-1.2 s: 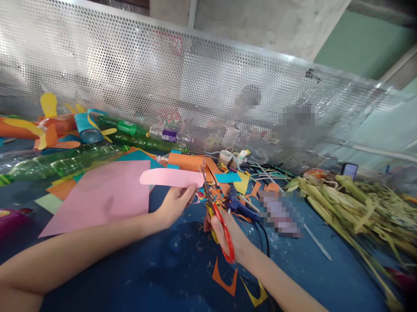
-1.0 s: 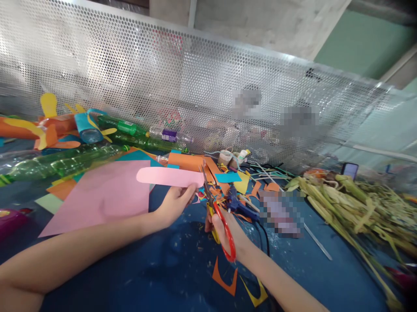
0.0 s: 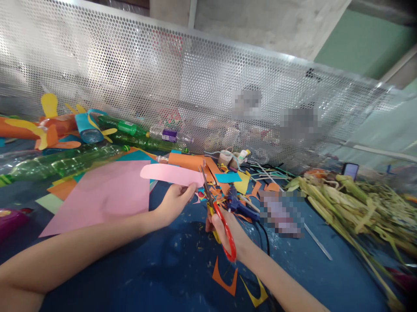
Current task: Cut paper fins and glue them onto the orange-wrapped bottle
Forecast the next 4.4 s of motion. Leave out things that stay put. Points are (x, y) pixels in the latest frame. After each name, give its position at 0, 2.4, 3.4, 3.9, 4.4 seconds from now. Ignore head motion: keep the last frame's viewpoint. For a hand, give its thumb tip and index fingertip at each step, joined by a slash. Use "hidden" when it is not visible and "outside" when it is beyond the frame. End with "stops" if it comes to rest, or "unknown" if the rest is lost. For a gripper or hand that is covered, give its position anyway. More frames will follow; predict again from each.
left hand: (196, 184)/(191, 200) (197, 184)/(192, 201) (198, 184)/(195, 199) (196, 183)/(196, 195) (192, 181)/(196, 190)

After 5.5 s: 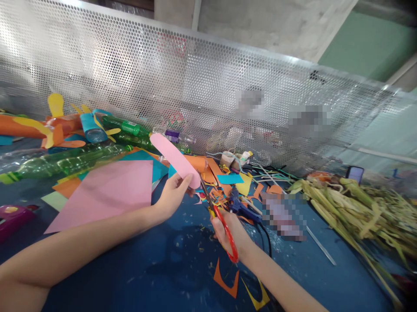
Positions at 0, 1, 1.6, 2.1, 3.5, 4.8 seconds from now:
pink paper strip: (175, 159) (177, 159) (186, 166) (184, 162) (187, 218) (203, 205)
red-handled scissors: (217, 213) (216, 214) (217, 213) (217, 213) (231, 196) (221, 212)
left hand: (193, 175)/(194, 180) (192, 175)/(193, 180) (197, 180)/(197, 187) (197, 181)/(198, 187) (207, 203)/(208, 216) (202, 183)/(202, 187)
right hand: (209, 217)/(216, 229) (207, 218)/(216, 231) (211, 218)/(214, 234) (209, 216)/(216, 230) (220, 206)/(222, 205) (215, 212)/(217, 231)

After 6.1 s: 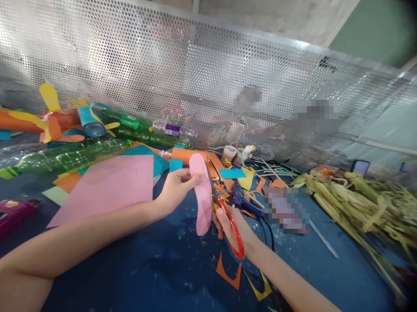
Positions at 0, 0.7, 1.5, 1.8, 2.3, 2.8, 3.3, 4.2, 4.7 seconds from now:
pink paper strip: (203, 193) (203, 195) (202, 193) (202, 192) (204, 194) (208, 202) (207, 204) (187, 219) (196, 198)
red-handled scissors: (222, 207) (220, 206) (220, 206) (220, 204) (222, 206) (223, 204) (222, 203) (203, 213) (203, 213)
left hand: (202, 176)/(201, 179) (202, 177)/(203, 178) (201, 175)/(201, 178) (201, 175)/(201, 179) (203, 177)/(204, 175) (207, 182)/(206, 177) (206, 184)/(206, 180) (190, 189)/(191, 195) (190, 190)/(198, 198)
right hand: (214, 210)/(216, 222) (213, 209)/(217, 224) (209, 211)/(219, 223) (209, 210)/(219, 222) (216, 206)/(218, 224) (218, 205)/(218, 221) (217, 203)/(219, 221) (196, 226)/(188, 214) (202, 210)/(204, 216)

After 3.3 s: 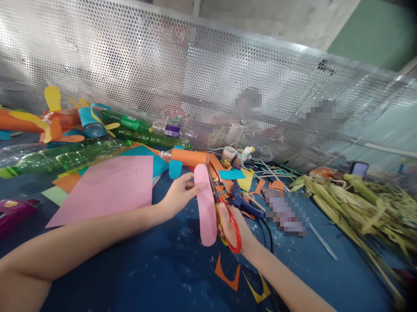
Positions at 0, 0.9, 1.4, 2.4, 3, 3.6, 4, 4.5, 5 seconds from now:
pink paper strip: (206, 205) (186, 220) (196, 199) (196, 201) (198, 202) (203, 200) (202, 194) stops
red-handled scissors: (221, 204) (202, 214) stops
left hand: (205, 185)/(205, 181) (189, 190)/(190, 195) (189, 191)/(197, 199) (197, 208)/(201, 205) (200, 219)/(203, 205) (200, 216)/(203, 209) (198, 208)/(197, 211) (198, 209)/(198, 210) (198, 212)/(199, 210)
right hand: (216, 204)/(217, 222) (195, 226)/(187, 215) (201, 210)/(203, 216) (202, 209)/(204, 209) (203, 208)/(207, 214) (205, 207)/(205, 209) (200, 211)/(201, 213) stops

